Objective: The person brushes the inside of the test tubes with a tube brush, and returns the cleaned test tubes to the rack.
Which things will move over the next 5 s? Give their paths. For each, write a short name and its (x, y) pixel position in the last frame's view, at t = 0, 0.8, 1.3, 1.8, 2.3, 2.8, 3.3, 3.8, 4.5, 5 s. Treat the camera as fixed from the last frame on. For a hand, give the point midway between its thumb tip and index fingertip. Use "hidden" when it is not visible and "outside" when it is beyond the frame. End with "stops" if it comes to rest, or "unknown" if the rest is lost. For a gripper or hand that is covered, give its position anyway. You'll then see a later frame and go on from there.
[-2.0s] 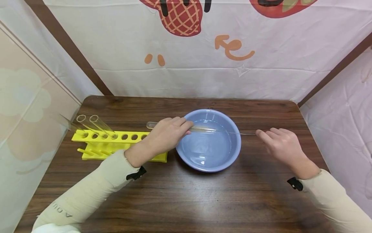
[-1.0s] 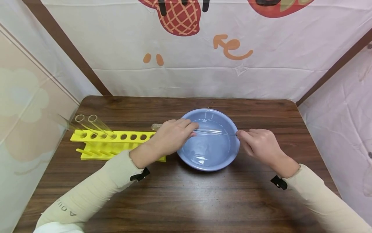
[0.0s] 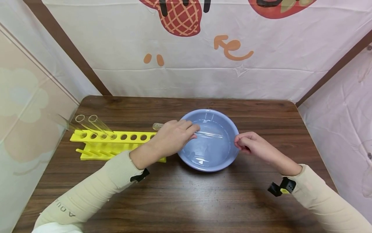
clear glass test tube: (188, 131) (186, 132) (181, 131) (178, 130) (175, 129) (171, 128) stops
wire-handled tube brush: (196, 133) (199, 134) (213, 134) (222, 134) (227, 134) (230, 134) (235, 134) (237, 133) stops
left hand: (190, 133) (188, 134) (183, 132) (182, 131) (178, 130) (174, 129) stops
right hand: (233, 146) (236, 143) (251, 141) (263, 141) (268, 142) (270, 141) (276, 139) (277, 138) stops

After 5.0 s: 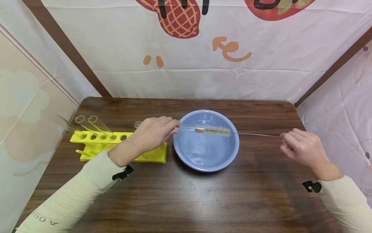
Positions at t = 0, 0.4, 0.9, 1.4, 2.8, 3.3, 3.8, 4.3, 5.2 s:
clear glass test tube: (169, 127) (169, 127) (165, 125) (164, 125) (167, 126) (172, 126) (176, 126) (181, 128) (186, 129)
wire-handled tube brush: (239, 133) (241, 133) (247, 130) (246, 128) (239, 134) (230, 129) (220, 127) (208, 128) (196, 129)
left hand: (172, 128) (172, 127) (168, 126) (167, 126) (170, 127) (174, 127) (177, 127) (184, 129) (189, 130)
right hand: (278, 138) (280, 138) (280, 138) (280, 139) (271, 141) (263, 133) (253, 130) (241, 129) (229, 138)

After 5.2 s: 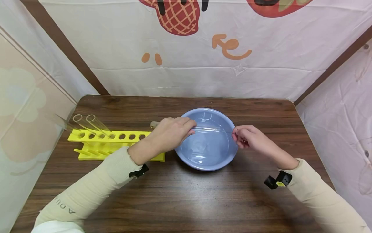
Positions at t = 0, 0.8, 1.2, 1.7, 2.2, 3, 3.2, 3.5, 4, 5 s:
clear glass test tube: (185, 128) (184, 129) (185, 130) (183, 130) (178, 130) (173, 130) (172, 129) (169, 129) (167, 128) (166, 126)
wire-handled tube brush: (195, 128) (195, 130) (196, 131) (197, 131) (206, 131) (217, 132) (219, 131) (223, 130) (228, 130) (231, 128)
left hand: (188, 129) (188, 132) (188, 132) (186, 133) (180, 132) (176, 131) (175, 131) (171, 131) (168, 130) (168, 128)
right hand: (229, 137) (229, 138) (232, 138) (232, 139) (239, 137) (253, 135) (256, 134) (260, 134) (264, 132) (263, 133)

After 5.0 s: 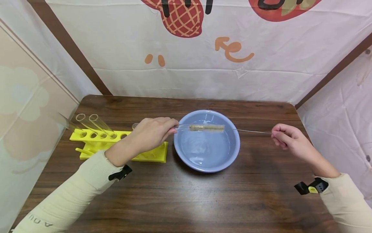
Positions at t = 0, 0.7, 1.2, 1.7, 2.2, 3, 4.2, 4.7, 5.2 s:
clear glass test tube: (168, 127) (167, 127) (168, 127) (173, 127) (185, 130) (187, 131) (181, 131) (176, 130) (174, 131)
wire-handled tube brush: (232, 129) (235, 130) (237, 130) (226, 129) (202, 131) (197, 132) (209, 134) (218, 133) (221, 133)
left hand: (170, 129) (169, 129) (171, 129) (176, 130) (186, 133) (189, 133) (182, 134) (178, 133) (176, 132)
right hand: (265, 135) (269, 130) (274, 127) (261, 127) (237, 130) (232, 139) (248, 140) (258, 137) (262, 135)

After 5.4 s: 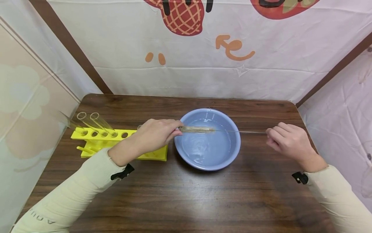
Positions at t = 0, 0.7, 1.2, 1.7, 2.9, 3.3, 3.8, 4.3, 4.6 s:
clear glass test tube: (173, 129) (169, 128) (165, 128) (163, 128) (153, 120) (136, 120) (93, 114) (47, 124) (49, 122)
wire-handled tube brush: (225, 131) (231, 130) (234, 131) (235, 133) (241, 132) stops
left hand: (176, 131) (171, 131) (168, 130) (166, 131) (152, 122) (136, 118) (91, 114) (44, 119) (45, 119)
right hand: (264, 133) (270, 133) (272, 135) (272, 139) (273, 148) (270, 149) stops

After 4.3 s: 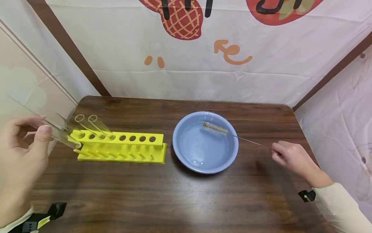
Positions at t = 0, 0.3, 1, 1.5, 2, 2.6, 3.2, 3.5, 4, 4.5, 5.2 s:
clear glass test tube: (44, 126) (47, 124) (66, 126) (79, 129) stops
clear glass test tube: (71, 128) (71, 128) (71, 128) (71, 128) (71, 128) (71, 128) (70, 127) (65, 126) (48, 119) (84, 126) (136, 135)
wire-handled tube brush: (237, 137) (237, 137) (236, 137) (236, 136) (235, 136) (234, 136) (232, 140) (230, 141) (229, 139) (235, 133) (238, 130)
left hand: (42, 121) (43, 121) (64, 122) (73, 126) (74, 132) (56, 126) (64, 123) (59, 122) (37, 109) unknown
right hand: (267, 153) (267, 153) (267, 153) (265, 152) (265, 151) (264, 151) (259, 151) (257, 151) (257, 150) (263, 146) (269, 144)

